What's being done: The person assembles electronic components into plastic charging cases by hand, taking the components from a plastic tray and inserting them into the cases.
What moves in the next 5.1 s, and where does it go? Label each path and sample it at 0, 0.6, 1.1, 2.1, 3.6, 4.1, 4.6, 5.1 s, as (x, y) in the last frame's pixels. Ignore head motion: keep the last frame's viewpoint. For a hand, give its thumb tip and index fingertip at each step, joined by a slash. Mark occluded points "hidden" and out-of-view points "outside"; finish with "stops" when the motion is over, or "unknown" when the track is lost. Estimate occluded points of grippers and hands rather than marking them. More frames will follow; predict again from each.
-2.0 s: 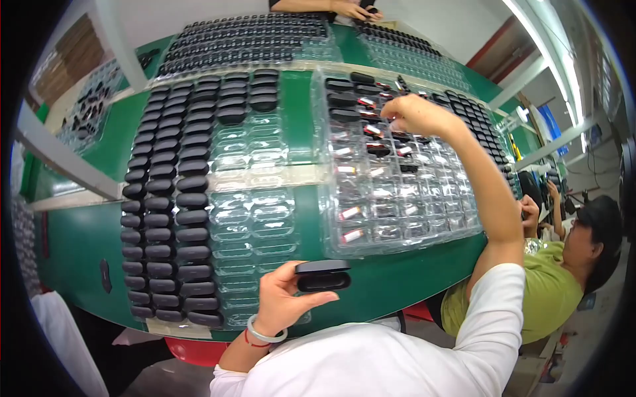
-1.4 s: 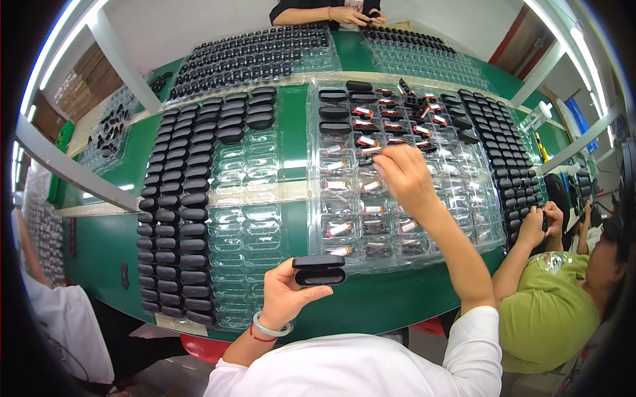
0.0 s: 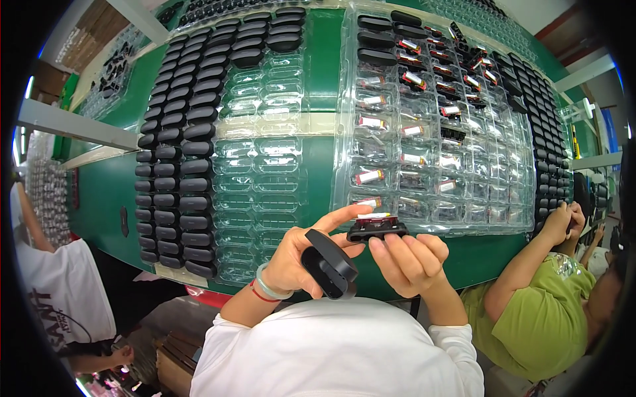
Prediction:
black earbud charging case: (329, 264) (347, 263) (338, 254) (340, 232) (361, 276) (357, 273) (353, 261) (365, 236)
black case insert with battery: (377, 228) (379, 226) (371, 223) (404, 254) (372, 289) (362, 289) (352, 278) hidden
left hand: (318, 297)/(347, 253) (339, 302)/(356, 258) (330, 286)/(360, 242) (346, 260)/(341, 228) (342, 326)/(382, 254) (341, 321)/(377, 260) (342, 307)/(373, 247) (359, 261)/(371, 224)
right hand: (378, 250)/(371, 242) (382, 243)/(391, 222) (381, 246)/(380, 231) (399, 260)/(398, 267) (381, 293)/(369, 293) (380, 296)/(366, 286) (371, 286)/(355, 274) (370, 256)/(364, 246)

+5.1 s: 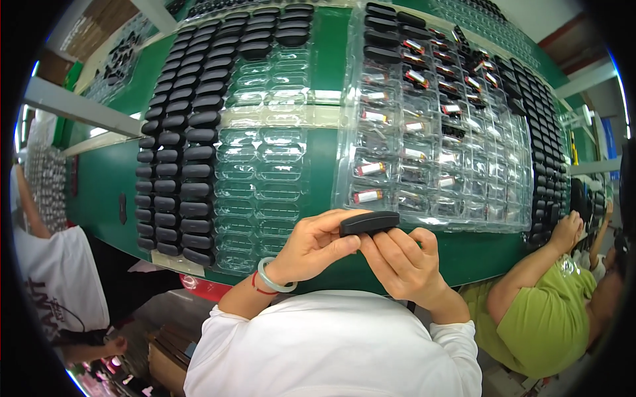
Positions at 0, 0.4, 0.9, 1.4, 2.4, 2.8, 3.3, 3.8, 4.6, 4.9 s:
black earbud charging case: (369, 225) (364, 244) (371, 257) (370, 257) (376, 241) (370, 227) (363, 241) (256, 61) hidden hidden
left hand: (362, 249)/(375, 213) (352, 247)/(363, 208) (344, 251)/(365, 224) (348, 251)/(366, 223) (367, 254)/(368, 214) (352, 240)/(355, 220) (361, 255)/(365, 208) (247, 69)/(249, 50) (375, 27)/(373, 23) (373, 8)/(372, 3)
right hand: (372, 246)/(367, 235) (371, 250)/(381, 212) (389, 254)/(383, 220) (391, 255)/(381, 224) (381, 246)/(379, 216) (455, 272)/(392, 214) (364, 264)/(369, 229) (360, 270)/(361, 248) (356, 272)/(355, 253) (354, 273)/(351, 256)

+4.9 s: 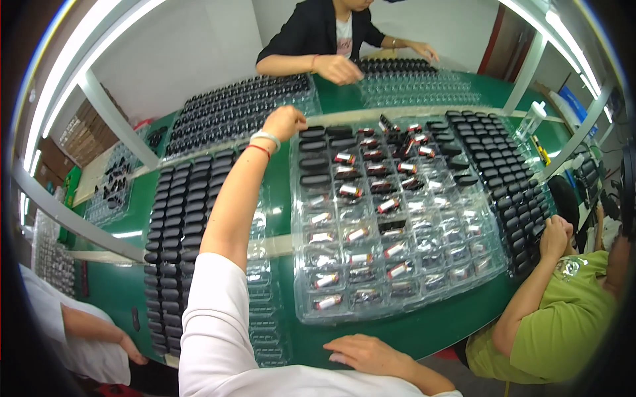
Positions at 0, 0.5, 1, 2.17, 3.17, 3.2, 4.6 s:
black earbud charging case: (312, 132) (306, 115) (241, 239) (314, 356) (304, 341) (304, 344) (306, 354)
black case insert with battery: (350, 191) (350, 191) (350, 188) (352, 336) (351, 334) (350, 334) (336, 347)
left hand: (303, 126)/(301, 122) (298, 111)/(301, 105) (242, 241)/(252, 227) (301, 380)/(317, 340) (275, 344)/(326, 333) (278, 347)/(325, 337) (278, 354)/(327, 357)
right hand: (333, 360)/(328, 348) (342, 359)/(336, 345) (356, 192)/(358, 184) (366, 329)/(354, 320) (350, 338)/(359, 330) (351, 340)/(364, 326) (360, 357)/(345, 359)

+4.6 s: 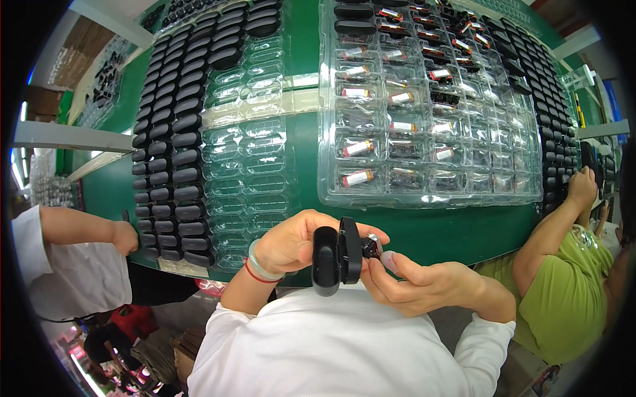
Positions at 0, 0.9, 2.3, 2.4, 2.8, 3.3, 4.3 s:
black earbud charging case: (336, 256) (371, 226) (366, 262) (367, 264) (360, 257) (351, 251) (357, 238)
black case insert with battery: (371, 246) (383, 248) (379, 278) (380, 280) (372, 274) (356, 271) (353, 256)
left hand: (297, 255)/(357, 260) (368, 248)/(363, 208) (334, 309)/(388, 243) (334, 311)/(388, 243) (340, 305)/(383, 236) (332, 300)/(376, 236) (341, 284)/(378, 227)
right hand: (389, 262)/(373, 263) (384, 256)/(379, 259) (377, 275)/(373, 275) (379, 275)/(374, 278) (375, 277)/(368, 279) (373, 278)/(362, 271) (375, 265)/(360, 252)

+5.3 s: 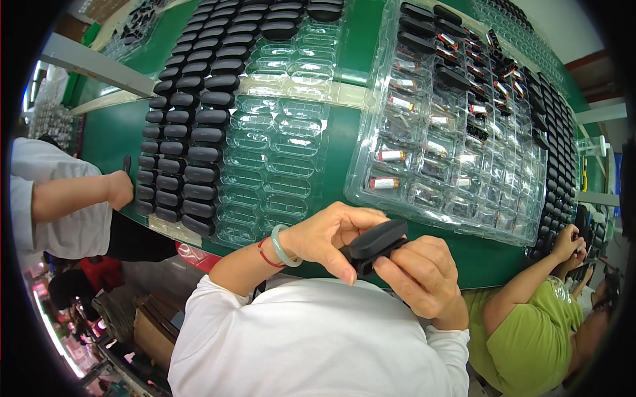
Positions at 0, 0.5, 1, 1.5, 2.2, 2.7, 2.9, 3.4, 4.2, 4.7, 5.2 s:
black earbud charging case: (377, 245) (379, 253) (378, 252) (375, 222) (368, 209) (365, 202) (363, 197) (359, 192) (356, 197) (370, 227) (373, 240)
black case insert with battery: (370, 263) (371, 271) (365, 271) (372, 231) (364, 216) (362, 206) (361, 194) (358, 183) (354, 202) (367, 244) (366, 259)
left hand: (351, 289)/(397, 238) (349, 300)/(399, 246) (345, 302)/(399, 249) (353, 248)/(394, 226) (341, 214)/(385, 209) (334, 205)/(385, 200) (328, 186)/(383, 195) (321, 171)/(375, 186) (324, 195)/(379, 196) (355, 267)/(391, 223) (352, 286)/(396, 226)
right hand: (384, 269)/(380, 261) (388, 279)/(381, 268) (384, 279)/(377, 266) (371, 258)/(371, 235) (380, 236)/(372, 215) (391, 218)/(385, 196) (395, 218)/(387, 182) (386, 210)/(382, 164) (385, 225)/(368, 203) (391, 256)/(378, 240) (381, 266)/(374, 256)

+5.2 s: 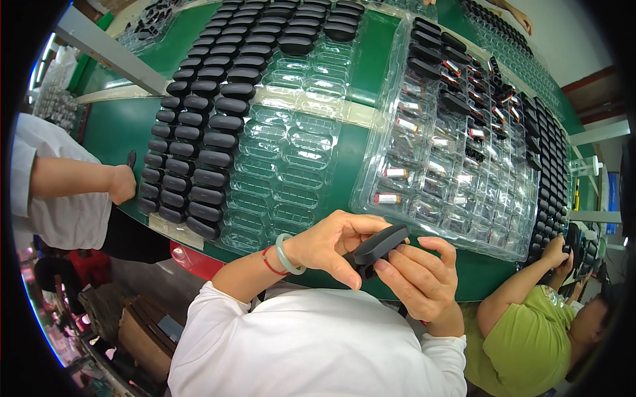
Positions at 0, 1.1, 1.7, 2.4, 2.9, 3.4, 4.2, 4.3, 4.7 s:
black earbud charging case: (378, 249) (383, 248) (387, 243) (379, 220) (388, 221) (386, 235) (368, 261) (366, 261) (361, 266)
black case insert with battery: (371, 267) hidden hidden (379, 222) (384, 229) (380, 240) hidden hidden hidden
left hand: (357, 291)/(399, 237) (368, 247)/(383, 211) (362, 233)/(383, 210) (356, 200)/(370, 230) (372, 244)/(378, 216) (374, 255)/(381, 213) (372, 287)/(387, 206) (373, 302)/(389, 219) (371, 299)/(383, 227)
right hand: (385, 273)/(379, 263) (392, 247)/(407, 222) (388, 237)/(403, 216) (395, 242)/(384, 225) (403, 245)/(396, 214) (388, 262)/(405, 209) (374, 273)/(376, 238) (371, 275)/(372, 241) (365, 280)/(362, 248)

